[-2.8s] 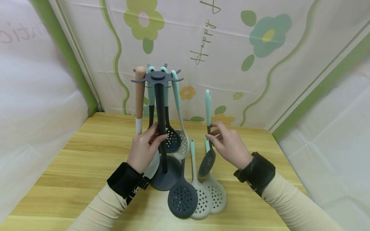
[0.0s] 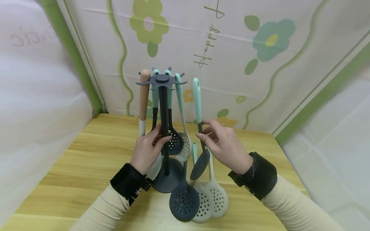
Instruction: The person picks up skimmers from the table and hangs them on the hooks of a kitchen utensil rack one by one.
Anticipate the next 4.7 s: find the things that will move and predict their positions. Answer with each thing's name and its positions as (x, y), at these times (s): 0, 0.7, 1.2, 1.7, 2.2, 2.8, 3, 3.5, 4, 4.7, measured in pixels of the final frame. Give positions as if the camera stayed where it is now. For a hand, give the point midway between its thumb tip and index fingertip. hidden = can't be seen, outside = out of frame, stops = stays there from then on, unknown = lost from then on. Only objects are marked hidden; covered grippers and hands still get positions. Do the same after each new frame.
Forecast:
dark skimmer with mint handle: (200, 128) (196, 127) (193, 129) (189, 129) (186, 130) (184, 129) stops
right hand: (199, 131) (196, 129) (192, 130) (188, 131) (185, 132) (182, 131) (182, 131) (182, 135) (189, 140) (197, 145)

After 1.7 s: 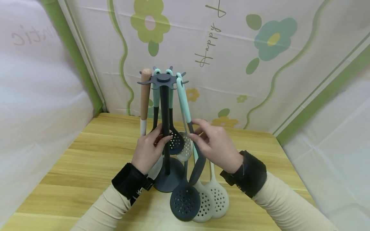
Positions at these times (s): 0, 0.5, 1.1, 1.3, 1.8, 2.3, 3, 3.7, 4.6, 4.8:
dark skimmer with mint handle: (191, 129) (188, 130) (186, 129) stops
right hand: (189, 131) (186, 131) (183, 131) (183, 131) (183, 135) (190, 140) (198, 145) (204, 149) (208, 155) (210, 156)

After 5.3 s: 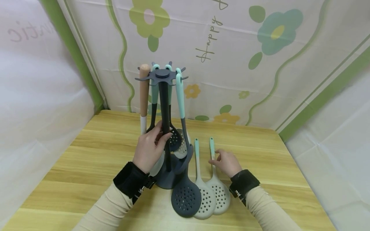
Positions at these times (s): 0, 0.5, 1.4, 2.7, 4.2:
white skimmer with mint handle: (215, 176) (214, 175) (214, 175) (218, 159) (210, 145)
right hand: (213, 158) (212, 163) (212, 171) (218, 151) (209, 143)

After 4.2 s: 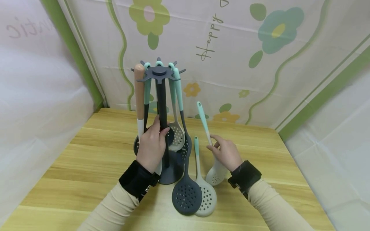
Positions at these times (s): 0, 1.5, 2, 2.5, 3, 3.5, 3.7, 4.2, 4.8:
white skimmer with mint handle: (210, 144) (208, 142) (208, 141) (208, 138) (207, 134) (204, 132) (203, 131) (197, 130) (192, 128)
right hand: (209, 142) (206, 142) (207, 142) (206, 140) (206, 138) (203, 137) (201, 137) (196, 138) (191, 138)

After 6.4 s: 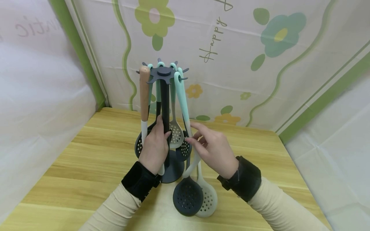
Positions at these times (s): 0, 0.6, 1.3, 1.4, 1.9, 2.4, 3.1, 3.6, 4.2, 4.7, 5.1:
right hand: (187, 134) (183, 136) (182, 142) (183, 142) (186, 146) (190, 149) (197, 152) (198, 155) (199, 160) (198, 164) (198, 166)

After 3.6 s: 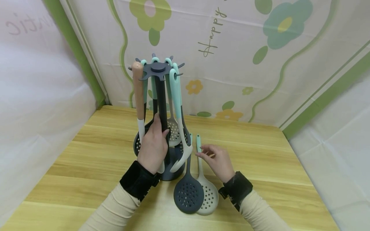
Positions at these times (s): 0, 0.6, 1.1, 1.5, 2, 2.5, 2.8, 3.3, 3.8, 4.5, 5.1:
white skimmer with mint handle: (201, 175) (201, 175) (201, 175) (201, 174) (203, 175) (205, 173) (206, 168) (210, 160) (217, 157) (221, 165) (223, 158)
large dark skimmer with mint handle: (188, 194) (188, 194) (188, 194) (188, 194) (193, 195) (194, 194) (196, 193) (202, 189) (210, 186) (215, 188) (218, 190)
right hand: (198, 153) (199, 158) (198, 161) (199, 164) (199, 170) (201, 168) (204, 163) (208, 157) (216, 153) (219, 160) (220, 157)

